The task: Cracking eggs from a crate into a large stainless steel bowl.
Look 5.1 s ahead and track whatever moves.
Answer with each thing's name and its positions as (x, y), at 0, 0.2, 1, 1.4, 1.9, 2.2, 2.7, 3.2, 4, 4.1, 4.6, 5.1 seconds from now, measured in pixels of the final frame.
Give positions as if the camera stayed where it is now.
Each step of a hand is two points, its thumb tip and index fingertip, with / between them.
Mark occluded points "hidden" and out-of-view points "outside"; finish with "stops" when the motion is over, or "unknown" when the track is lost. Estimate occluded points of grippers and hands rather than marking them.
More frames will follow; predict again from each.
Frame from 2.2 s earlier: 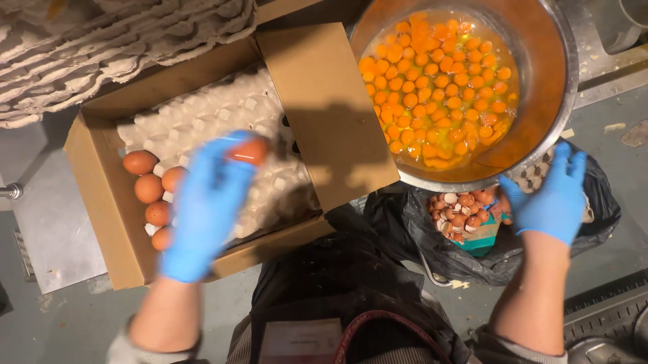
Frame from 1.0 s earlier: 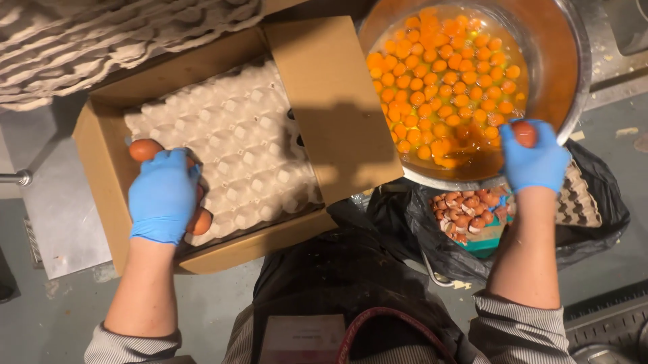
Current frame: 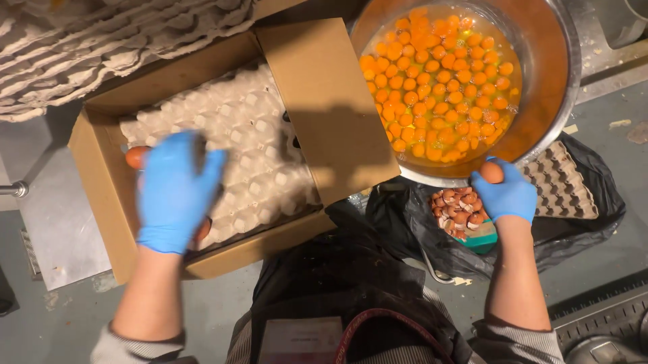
brown egg: (492, 172) (514, 156) (514, 200) hidden hidden hidden hidden hidden hidden hidden hidden hidden
brown egg: (138, 158) (155, 158) (226, 157) (459, 156) (481, 140) (501, 134) hidden hidden hidden hidden hidden hidden
brown egg: (191, 197) (191, 197) (191, 197) (191, 197) (193, 196) (195, 196) (389, 203) (490, 154) hidden hidden hidden hidden
brown egg: (202, 229) (202, 229) (202, 229) (202, 229) (202, 229) (202, 229) (202, 229) (207, 223) (216, 189) (291, 175) (489, 160) (501, 116)
brown egg: (154, 181) (154, 181) (154, 181) (154, 181) (154, 181) (154, 181) (154, 181) (154, 181) (154, 181) (154, 181) (154, 181) (275, 176)
left hand: (224, 154)/(203, 143) (176, 166)/(149, 150) (236, 170)/(228, 146) (331, 184)/(316, 161) (210, 217)/(220, 183) (197, 212)/(192, 184) (374, 194)/(380, 161) (219, 229)/(215, 204) (212, 201)/(210, 170) (281, 188)/(278, 155) (240, 170)/(233, 156) (163, 187)/(155, 171)
right hand: (475, 176)/(494, 161) (495, 158)/(515, 144) (512, 184)/(560, 160) (435, 153)/(453, 134) (462, 139)/(485, 130) (479, 131)/(503, 123) (374, 207)/(389, 173) (473, 158)/(495, 149) (545, 172)/(593, 146) (512, 156)/(550, 129) (476, 157)/(489, 151) (483, 117)/(503, 119)

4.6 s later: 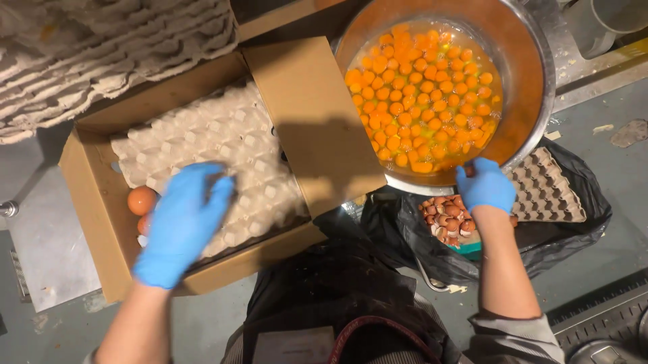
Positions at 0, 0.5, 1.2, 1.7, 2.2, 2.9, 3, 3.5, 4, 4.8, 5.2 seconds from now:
brown egg: (470, 169) (477, 128) hidden hidden hidden hidden hidden hidden hidden hidden hidden
brown egg: (142, 200) (259, 192) (407, 181) (485, 163) (520, 139) hidden hidden hidden hidden hidden hidden
brown egg: (145, 224) (145, 224) (145, 224) (148, 221) (150, 218) (467, 172) (471, 178) (482, 133) (496, 201) hidden hidden
gray pulp egg tray: (210, 172) (210, 172) (210, 172) (210, 172) (210, 172) (210, 172) (210, 172) (211, 172) (211, 169) (156, 185) (205, 188)
left hand: (227, 186)/(220, 173) (153, 204)/(145, 189) (350, 217)/(335, 174) (171, 236)/(163, 209) (164, 225)/(159, 206) (257, 207)/(244, 173) (231, 239)/(222, 196) (225, 240)/(244, 181) (213, 250)/(245, 201) (141, 259)/(131, 206) (160, 184)/(165, 168)
right hand: (459, 166)/(471, 160) (462, 128)/(482, 130) (389, 183)/(397, 165) (466, 163)/(491, 151) (499, 135)/(518, 129) (452, 169)/(468, 159) (454, 180)/(472, 166) (466, 128)/(477, 130) (499, 159)/(512, 148) (553, 181)/(560, 175) (323, 199)/(322, 176)

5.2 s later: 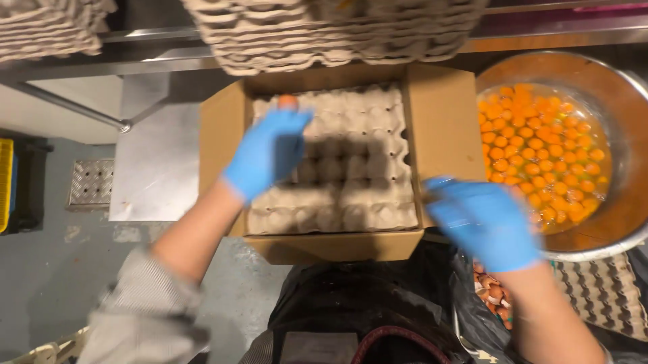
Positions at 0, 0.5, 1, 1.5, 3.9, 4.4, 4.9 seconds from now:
brown egg: (288, 102) (257, 119) hidden hidden hidden (357, 200) (542, 236)
gray pulp egg tray: (332, 162) (329, 161) (321, 159) (317, 160) hidden hidden hidden
left hand: (300, 144)/(306, 133) (263, 125)/(265, 119) (293, 216)/(289, 209) (305, 213)/(306, 212) (281, 207)/(280, 205) (375, 213)/(363, 165) (447, 213)/(445, 195)
right hand: (449, 208)/(456, 187) (370, 213)/(333, 183) (356, 210)/(341, 175) (382, 220)/(384, 194) unknown

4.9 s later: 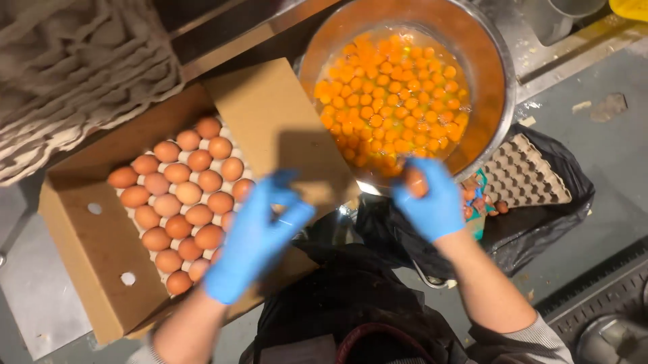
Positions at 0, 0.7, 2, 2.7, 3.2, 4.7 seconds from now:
brown egg: (415, 182) (457, 133) hidden hidden hidden hidden
brown egg: hidden (261, 209) (459, 146) hidden hidden hidden
brown egg: (268, 233) (268, 233) (273, 235) (364, 202) (464, 158) hidden
brown egg: (243, 190) (243, 190) (243, 190) (243, 190) (243, 190) (464, 168)
left hand: (308, 215)/(300, 198) (267, 212)/(255, 202) (271, 236)/(277, 224) (365, 226)/(353, 186) (247, 198)/(232, 198) (250, 165)/(243, 157)
right hand: (396, 188)/(402, 164) (447, 134)/(459, 131) (441, 149)/(457, 138) (388, 220)/(410, 168) (448, 166)/(463, 148) (448, 174)/(460, 159)

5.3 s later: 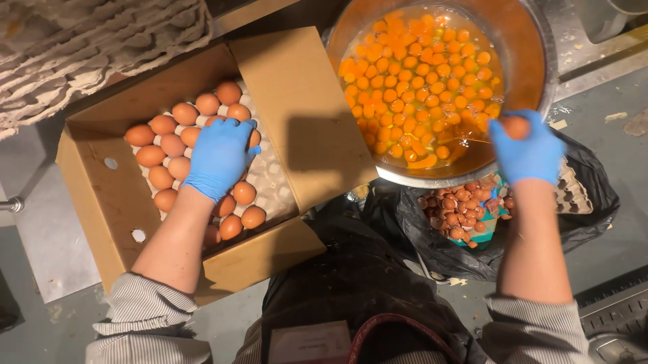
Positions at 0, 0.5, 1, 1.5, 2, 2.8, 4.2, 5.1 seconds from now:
brown egg: (252, 139) (407, 184) (478, 153) (480, 114) hidden hidden hidden hidden
brown egg: (214, 121) (214, 121) (217, 121) (220, 121) (397, 174) (468, 123) hidden hidden
brown egg: (238, 112) (238, 112) (238, 112) (238, 112) (238, 112) hidden (469, 132) hidden
brown egg: (253, 216) (253, 216) (253, 216) (253, 216) (253, 216) (253, 216) (255, 216) (444, 155)
left hand: (255, 146)/(248, 129) (401, 197)/(392, 159) (236, 131)/(224, 120) (227, 124)/(217, 114) (380, 179)/(379, 153) (253, 109)/(242, 96) (251, 224)/(256, 220) (343, 187)/(331, 160)
right hand: (490, 124)/(514, 119) (402, 194)/(423, 153) (456, 159)/(475, 144) (463, 115)/(483, 106) (410, 189)/(446, 142) (454, 124)/(474, 113) (448, 135)/(474, 130) (424, 161)/(437, 136)

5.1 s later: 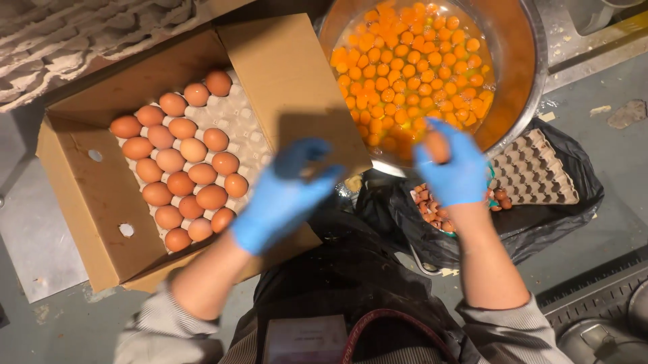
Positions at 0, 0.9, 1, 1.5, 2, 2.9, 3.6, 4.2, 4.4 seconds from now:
brown egg: (236, 185) (221, 170) (262, 173) (460, 154) (465, 107) hidden hidden hidden hidden
brown egg: (225, 163) hidden hidden hidden hidden (386, 166) (471, 135) (529, 163) hidden
brown egg: (215, 140) (215, 140) (215, 140) (215, 140) (215, 140) (215, 140) (225, 143) (196, 126) (330, 146)
left hand: (336, 179)/(323, 152) (244, 188)/(229, 166) (281, 184)/(264, 158) (269, 156)/(230, 98) (237, 165)/(230, 139) (386, 185)/(375, 142) (229, 158)/(223, 137) (212, 140)/(197, 115) (332, 166)/(319, 128)
right hand: (417, 153)/(429, 128) (496, 156)/(538, 127) (473, 168)/(514, 123) (448, 150)/(462, 133) (450, 112)/(476, 107) (392, 182)/(423, 132) (454, 139)/(479, 121) (499, 155)/(550, 123) (428, 167)/(465, 120)

